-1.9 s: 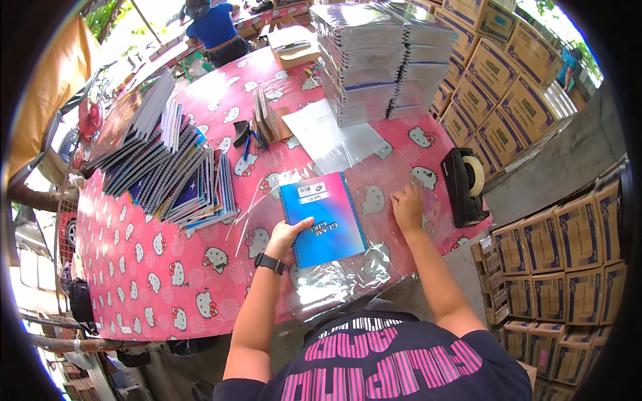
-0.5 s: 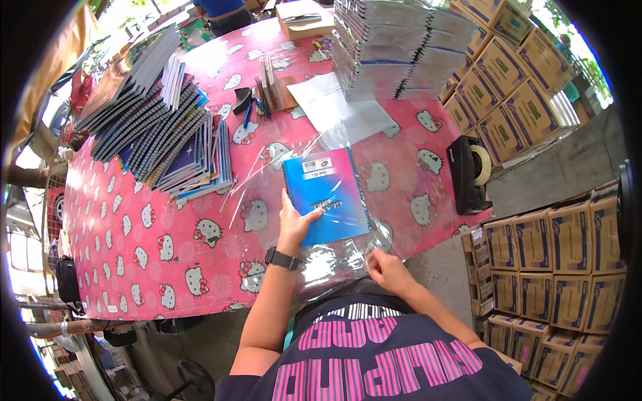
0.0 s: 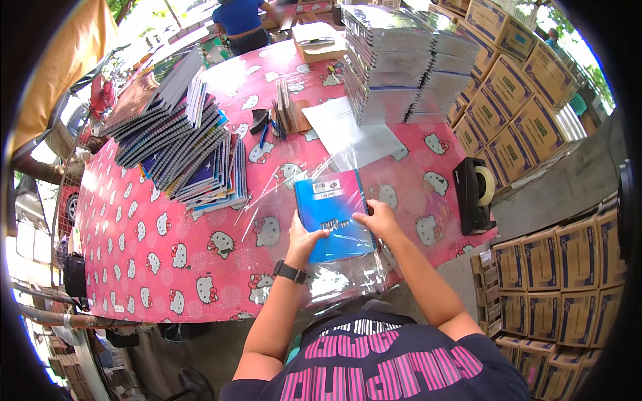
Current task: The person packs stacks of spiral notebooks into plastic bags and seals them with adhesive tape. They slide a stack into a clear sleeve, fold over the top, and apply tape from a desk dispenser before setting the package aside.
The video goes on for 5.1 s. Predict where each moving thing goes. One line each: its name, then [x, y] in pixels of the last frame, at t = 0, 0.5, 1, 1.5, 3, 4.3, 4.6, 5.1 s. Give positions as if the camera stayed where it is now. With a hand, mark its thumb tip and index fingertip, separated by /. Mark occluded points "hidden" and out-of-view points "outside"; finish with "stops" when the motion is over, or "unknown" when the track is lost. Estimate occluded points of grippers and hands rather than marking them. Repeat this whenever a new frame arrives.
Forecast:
left hand: [327, 229]/[303, 209] [322, 220]/[299, 214] [276, 229]/[263, 225] [273, 251]/[265, 237] [310, 171]/[298, 156] [330, 228]/[323, 201] [340, 222]/[336, 194] [348, 220]/[341, 190]
right hand: [354, 214]/[362, 206] [330, 231]/[339, 195] [330, 231]/[342, 191] [323, 236]/[327, 219] [329, 210]/[330, 214] [344, 247]/[332, 196] [343, 241]/[336, 180] [383, 277]/[381, 271]

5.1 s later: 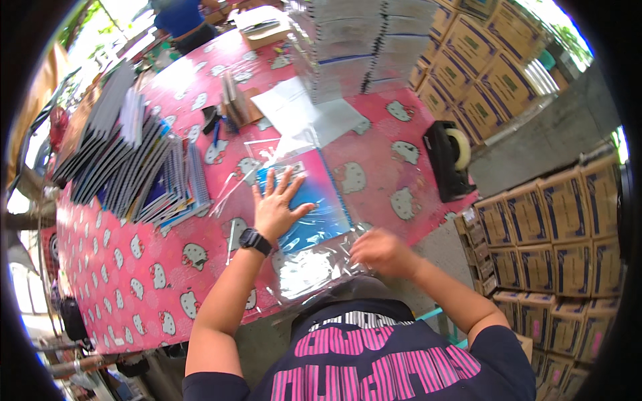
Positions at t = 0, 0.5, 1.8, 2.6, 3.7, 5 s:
left hand: [313, 208]/[300, 177] [310, 207]/[297, 177] [315, 208]/[301, 176] [295, 229]/[279, 219] [279, 169]/[276, 168] [276, 165]/[272, 170]
right hand: [361, 262]/[357, 256] [468, 174]/[468, 174] [309, 179]/[311, 186] [335, 208]/[340, 194] [298, 155]/[300, 159] [298, 154]/[302, 154]

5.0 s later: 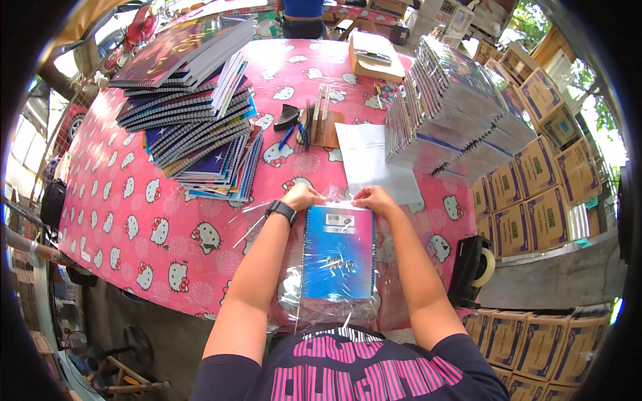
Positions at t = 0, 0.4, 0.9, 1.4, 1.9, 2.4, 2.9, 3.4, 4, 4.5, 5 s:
clear plastic wrapping sleeve: [338, 255] [338, 253] [337, 253] [338, 259] [337, 258] [336, 262] [336, 260] [334, 262] [332, 270] [336, 262] [337, 266]
left hand: [327, 200]/[319, 201] [337, 181]/[330, 186] [338, 173]/[332, 175] [314, 202]/[310, 199] [322, 204]/[323, 194] [329, 210]/[329, 204] [325, 208]/[320, 206] [325, 209]/[313, 207] [338, 229]/[333, 207] [336, 225]/[333, 215] [335, 223]/[333, 216]
right hand: [351, 200]/[353, 201] [349, 189]/[351, 196] [350, 177]/[348, 186] [365, 206]/[362, 211] [359, 200]/[360, 198] [340, 212]/[340, 203] [347, 210]/[347, 208] [335, 204]/[336, 199] [371, 251]/[374, 234] [475, 292]/[476, 292] [407, 272]/[403, 275]

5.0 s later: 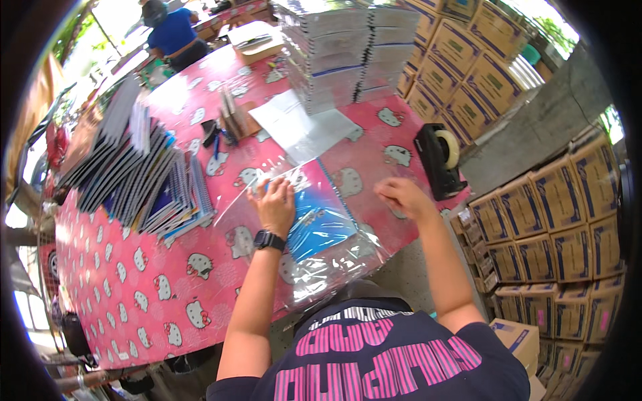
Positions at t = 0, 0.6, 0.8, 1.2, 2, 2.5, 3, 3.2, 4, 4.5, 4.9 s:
stack of spiral notebooks with blue and pink cover: [311, 212] [310, 211] [309, 211] [303, 205] [283, 187] [277, 191] [272, 189] [277, 187] [270, 193] [279, 187] [286, 179]
clear plastic wrapping sleeve: [316, 222] [316, 220] [315, 220] [311, 220] [285, 191] [276, 186] [276, 179] [277, 181] [270, 188] [279, 185] [285, 179]
left hand: [291, 186]/[287, 182] [303, 185]/[290, 173] [279, 173]/[267, 176] [269, 231]/[261, 212] [285, 212]/[244, 184] [230, 191]/[235, 186] [249, 195]/[214, 164] [271, 207]/[258, 188] [272, 239]/[250, 201] [291, 242]/[276, 189] [285, 242]/[273, 190]
right hand: [378, 189]/[377, 195] [326, 194]/[345, 181] [339, 209]/[344, 204] [347, 205]/[339, 185] [308, 192]/[306, 147] [296, 148]/[291, 151] [334, 145]/[323, 137] [323, 189]/[302, 166] [330, 205]/[286, 195] [284, 158]/[279, 146] [468, 171]/[470, 171]

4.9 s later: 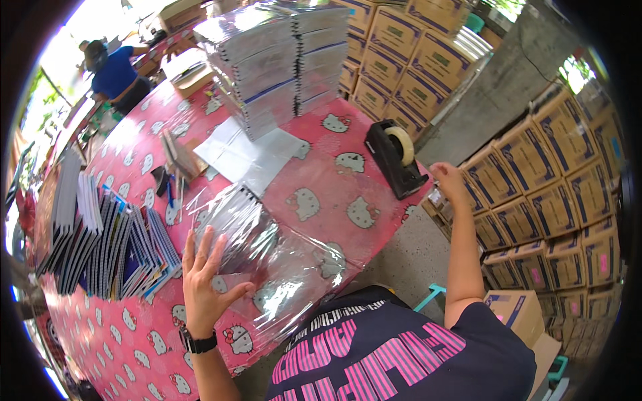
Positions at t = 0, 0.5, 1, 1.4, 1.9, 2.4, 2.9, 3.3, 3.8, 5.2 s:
stack of spiral notebooks with blue and pink cover: [235, 227] [240, 229] [225, 237] [226, 229] [225, 239] [226, 236] [227, 237] [216, 236] stops
clear plastic wrapping sleeve: [235, 225] [239, 227] [227, 229] [227, 222] [219, 227] [219, 227] [224, 229] [217, 227] [217, 229] [222, 227]
left hand: [251, 286]/[225, 239] [244, 286]/[222, 237] [249, 280]/[227, 235] [233, 267]/[207, 237] [197, 244]/[178, 227] [190, 229]/[172, 209] [215, 226]/[198, 207] [199, 203]/[194, 193] [206, 253]/[169, 213] [207, 220]/[203, 219]
right hand: [426, 164]/[429, 162] [426, 190]/[427, 195] [219, 207]/[234, 200] [266, 192]/[265, 166] [195, 201]/[196, 193] [206, 196]/[211, 185] [192, 201]/[212, 206] [214, 187]/[212, 182] [216, 210]/[214, 192] [214, 217]/[216, 195]

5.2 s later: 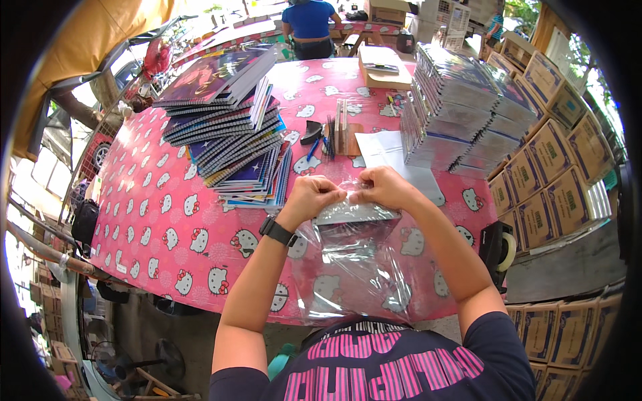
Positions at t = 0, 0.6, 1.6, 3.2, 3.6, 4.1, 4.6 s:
stack of spiral notebooks with blue and pink cover: [353, 216] [356, 222] [360, 227] [414, 194] [503, 161] [503, 71] [502, 83]
clear plastic wrapping sleeve: [351, 210] [356, 227] [361, 227] [415, 193] [506, 161] [503, 71] [502, 83]
left hand: [346, 195]/[341, 192] [350, 267]/[347, 253] [346, 252]/[328, 229] [369, 240]/[361, 206] [430, 201]/[446, 180] [397, 267]/[402, 235] [351, 265]/[342, 244]
right hand: [353, 198]/[365, 183] [360, 261]/[367, 255] [509, 279]/[505, 282] [431, 227]/[432, 200] [538, 201]/[518, 172] [519, 77]/[508, 84] [488, 110]/[506, 102]

